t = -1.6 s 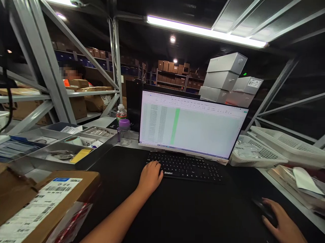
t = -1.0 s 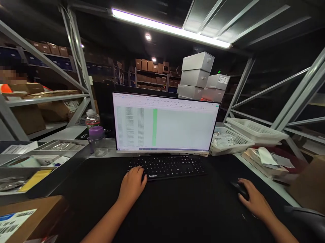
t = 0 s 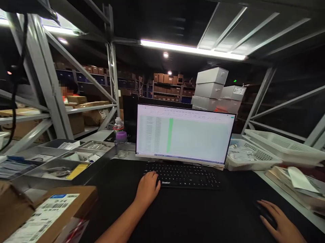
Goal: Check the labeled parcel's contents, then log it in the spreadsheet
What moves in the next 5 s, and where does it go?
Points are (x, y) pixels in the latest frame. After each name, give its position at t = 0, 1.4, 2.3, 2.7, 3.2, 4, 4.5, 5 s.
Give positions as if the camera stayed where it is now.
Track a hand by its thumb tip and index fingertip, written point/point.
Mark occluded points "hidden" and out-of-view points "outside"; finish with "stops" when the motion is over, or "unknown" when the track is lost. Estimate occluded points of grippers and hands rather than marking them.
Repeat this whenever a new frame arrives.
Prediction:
black computer mouse: (266, 213) (265, 208) (263, 207) (265, 209) (265, 210) (265, 214) stops
right hand: (261, 215)/(258, 203) (262, 209)/(257, 198) (262, 211)/(257, 199) (264, 213)/(257, 200) (265, 216)/(256, 201) (264, 219)/(256, 203) stops

